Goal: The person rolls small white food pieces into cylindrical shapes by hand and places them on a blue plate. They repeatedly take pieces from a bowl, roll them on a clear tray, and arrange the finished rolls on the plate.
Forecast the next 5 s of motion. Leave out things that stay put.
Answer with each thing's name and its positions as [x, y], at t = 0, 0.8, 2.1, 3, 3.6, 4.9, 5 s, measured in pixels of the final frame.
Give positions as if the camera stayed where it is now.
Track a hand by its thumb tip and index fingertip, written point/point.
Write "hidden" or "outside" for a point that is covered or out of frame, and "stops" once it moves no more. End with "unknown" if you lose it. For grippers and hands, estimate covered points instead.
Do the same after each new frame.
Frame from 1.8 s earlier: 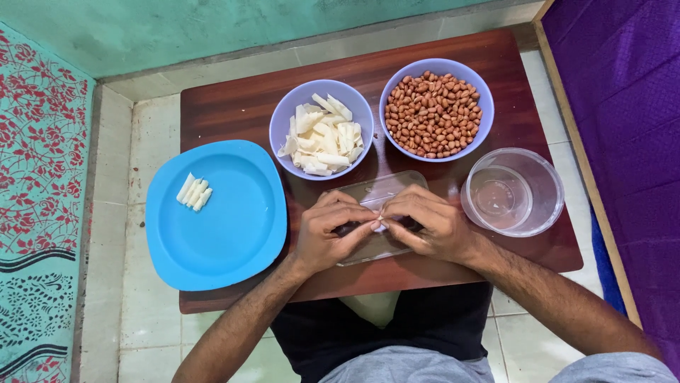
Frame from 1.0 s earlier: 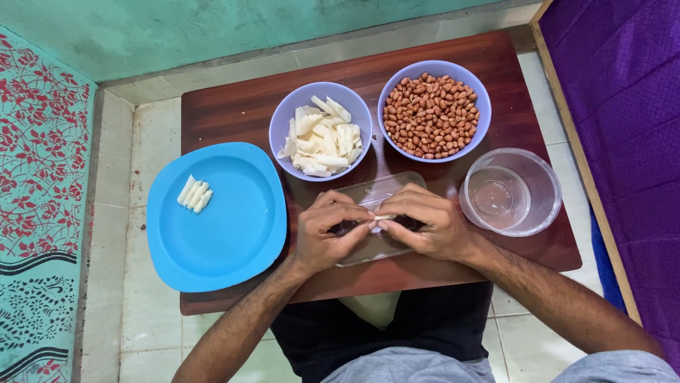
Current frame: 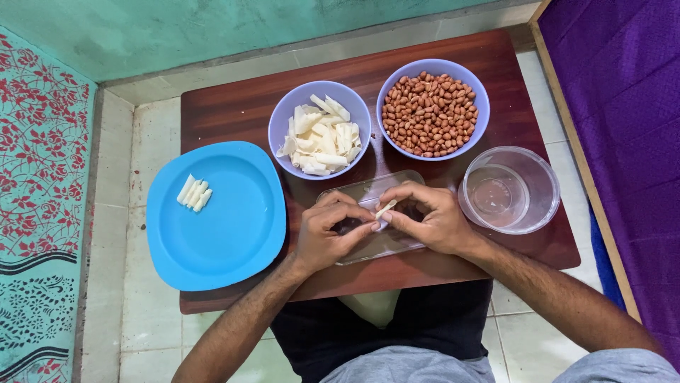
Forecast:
thin white food roll: [386, 209] [388, 208] [363, 233] [241, 233] [252, 224] [234, 192] [234, 192]
left hand: [379, 223]/[374, 218] [379, 218]/[369, 211] [361, 238]/[357, 231] [239, 238]/[236, 240] [251, 232]/[246, 228] [229, 204]/[225, 206] [230, 203]/[224, 204]
right hand: [385, 216]/[380, 203] [392, 208]/[386, 184] [368, 234]/[361, 221] [254, 227]/[246, 225] [263, 217]/[259, 219] [247, 181]/[244, 181] [246, 181]/[242, 179]

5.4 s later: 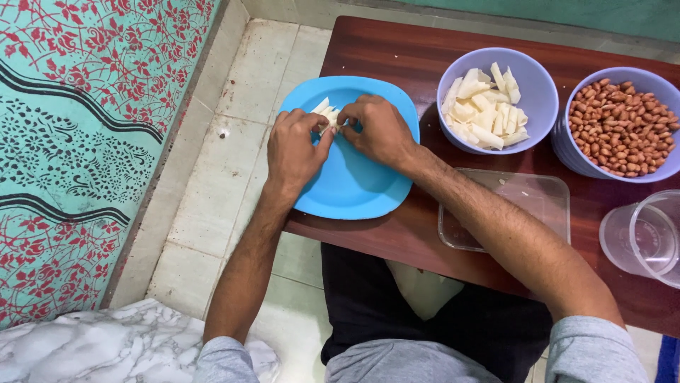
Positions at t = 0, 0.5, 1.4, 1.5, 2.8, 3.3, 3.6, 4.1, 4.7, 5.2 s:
thin white food roll: [334, 129] [333, 129] [321, 135] [321, 135] [337, 130] stops
loosely rolled white food piece: [329, 124] [329, 125] [308, 146] [309, 146] [509, 185] [582, 196] [592, 202] [589, 201] [580, 204] [581, 201]
left hand: [328, 130]/[325, 126] [324, 130]/[322, 131] [302, 152]/[299, 153] [302, 153]/[300, 154] [469, 186]/[473, 174] [517, 199]/[532, 187] [518, 192]/[528, 184] [517, 186]/[518, 185] [510, 192]/[508, 195] [509, 202]/[508, 196]
right hand: [346, 130]/[342, 127] [342, 133]/[341, 130] [334, 130]/[337, 126] [333, 130]/[334, 124] [471, 185]/[464, 170] [516, 198]/[510, 185] [515, 192]/[507, 189] [519, 194]/[520, 172] [517, 195]/[513, 187] [522, 198]/[520, 196]

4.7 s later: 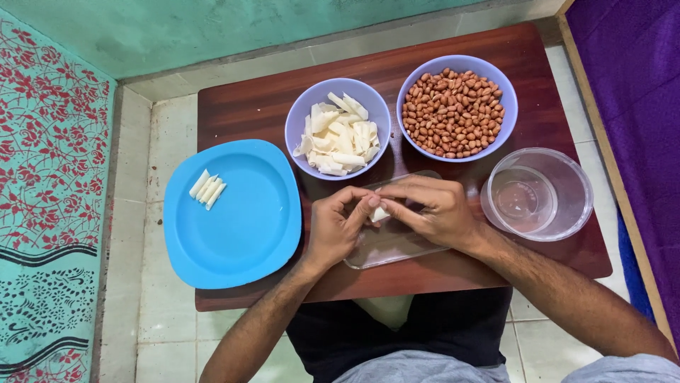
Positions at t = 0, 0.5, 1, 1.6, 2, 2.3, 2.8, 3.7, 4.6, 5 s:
loosely rolled white food piece: [379, 211] [378, 209] [378, 206] [380, 206] [384, 210] [383, 212] [384, 217] [389, 225] [382, 225] [377, 222]
left hand: [379, 196]/[382, 198] [381, 205]/[383, 199] [377, 199]/[379, 188] [379, 198]/[380, 186] [379, 206]/[381, 201] [376, 207]/[377, 203] [378, 211]/[373, 209] [378, 226]/[382, 222] [363, 228]/[368, 221] [364, 228]/[367, 221]
right hand: [382, 199]/[374, 193] [383, 201]/[379, 201] [385, 202]/[380, 196] [384, 200]/[379, 193] [386, 205]/[382, 201] [386, 203]/[383, 200] [385, 207]/[384, 205] [389, 219]/[399, 204] [390, 219]/[396, 212] [383, 238]/[389, 233]

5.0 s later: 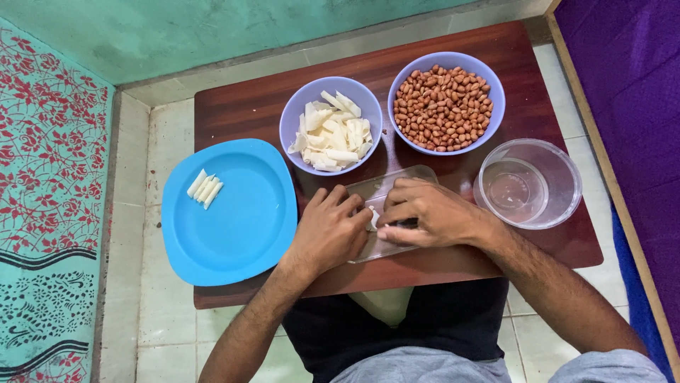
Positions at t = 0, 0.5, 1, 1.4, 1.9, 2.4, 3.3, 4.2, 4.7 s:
loosely rolled white food piece: [373, 219] [376, 224] [379, 219] [375, 213] [373, 213] [372, 214] [372, 211] [370, 207] [370, 205]
left hand: [360, 225]/[363, 219] [368, 230]/[368, 226] [371, 228]/[366, 227] [372, 223]/[367, 223] [371, 217]/[365, 220] [369, 219]/[365, 219] [370, 215]/[367, 212] [371, 211]/[366, 209] [371, 209]/[366, 207]
right hand: [378, 234]/[384, 229] [384, 211]/[393, 204] [383, 207]/[391, 205] [377, 224]/[387, 220] [377, 217]/[387, 215] [378, 219]/[388, 217] [377, 211]/[381, 208] [378, 207]/[382, 207] [377, 203]/[383, 205]

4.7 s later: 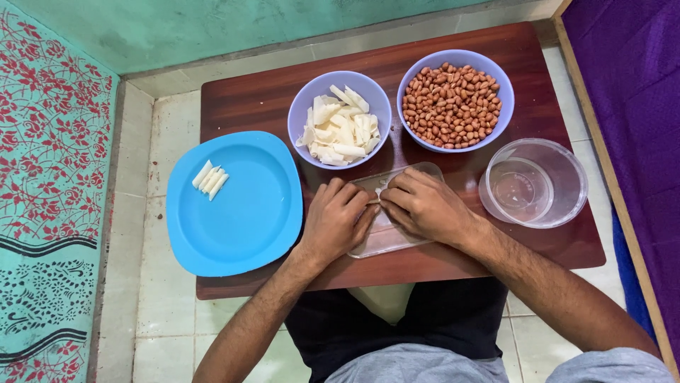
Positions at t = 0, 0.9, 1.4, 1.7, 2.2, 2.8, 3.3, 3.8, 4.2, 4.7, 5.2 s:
loosely rolled white food piece: [375, 202] [373, 201] [376, 198] [378, 200] [379, 198] [371, 202] [373, 203] [376, 201] [379, 192] [384, 185] [352, 223]
left hand: [376, 207]/[371, 204] [374, 204]/[370, 203] [373, 204]/[369, 203] [376, 204]/[375, 200] [375, 202]/[376, 202] [375, 202]/[373, 195] [372, 204]/[370, 205] [371, 205]/[366, 207] [373, 205]/[370, 208] [384, 214]/[384, 212] [356, 222]/[360, 218]
right hand: [382, 201]/[389, 202] [383, 202]/[382, 198] [380, 206]/[371, 197] [381, 203]/[373, 197] [383, 201]/[377, 197] [382, 204]/[375, 199] [379, 206]/[375, 201] [379, 204]/[374, 189] [383, 198]/[378, 187] [392, 185]/[382, 182] [364, 222]/[357, 203]

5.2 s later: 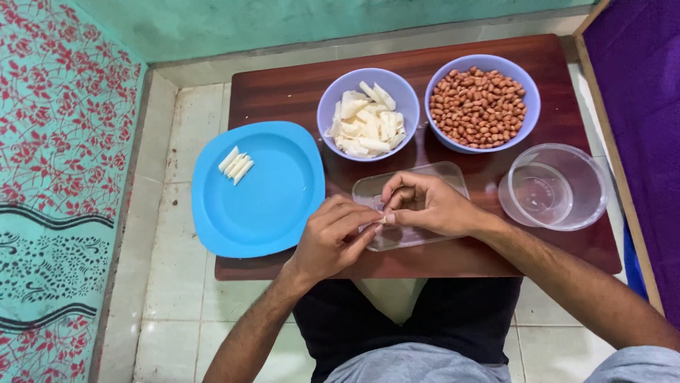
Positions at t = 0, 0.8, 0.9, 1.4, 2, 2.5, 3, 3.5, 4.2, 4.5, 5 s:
loosely rolled white food piece: [384, 219] [247, 197] [246, 195] [246, 187] [241, 187] [241, 186] [247, 190] stops
left hand: [379, 222]/[383, 218] [266, 200]/[265, 196] [263, 198]/[262, 195] [263, 191]/[259, 189] [258, 190]/[254, 189] [259, 190]/[253, 187] [251, 182]/[246, 180] [331, 168]/[328, 166] [353, 138]/[360, 123] [359, 140]/[363, 124] [359, 140]/[357, 117]
right hand: [385, 223]/[378, 204] [273, 192]/[271, 190] [274, 189]/[273, 188] [275, 176]/[274, 177] [273, 171]/[272, 171] [274, 171]/[272, 169] [274, 164]/[272, 163] [354, 130]/[352, 125] [389, 136]/[379, 133] [387, 140]/[382, 137] [388, 119]/[388, 113]

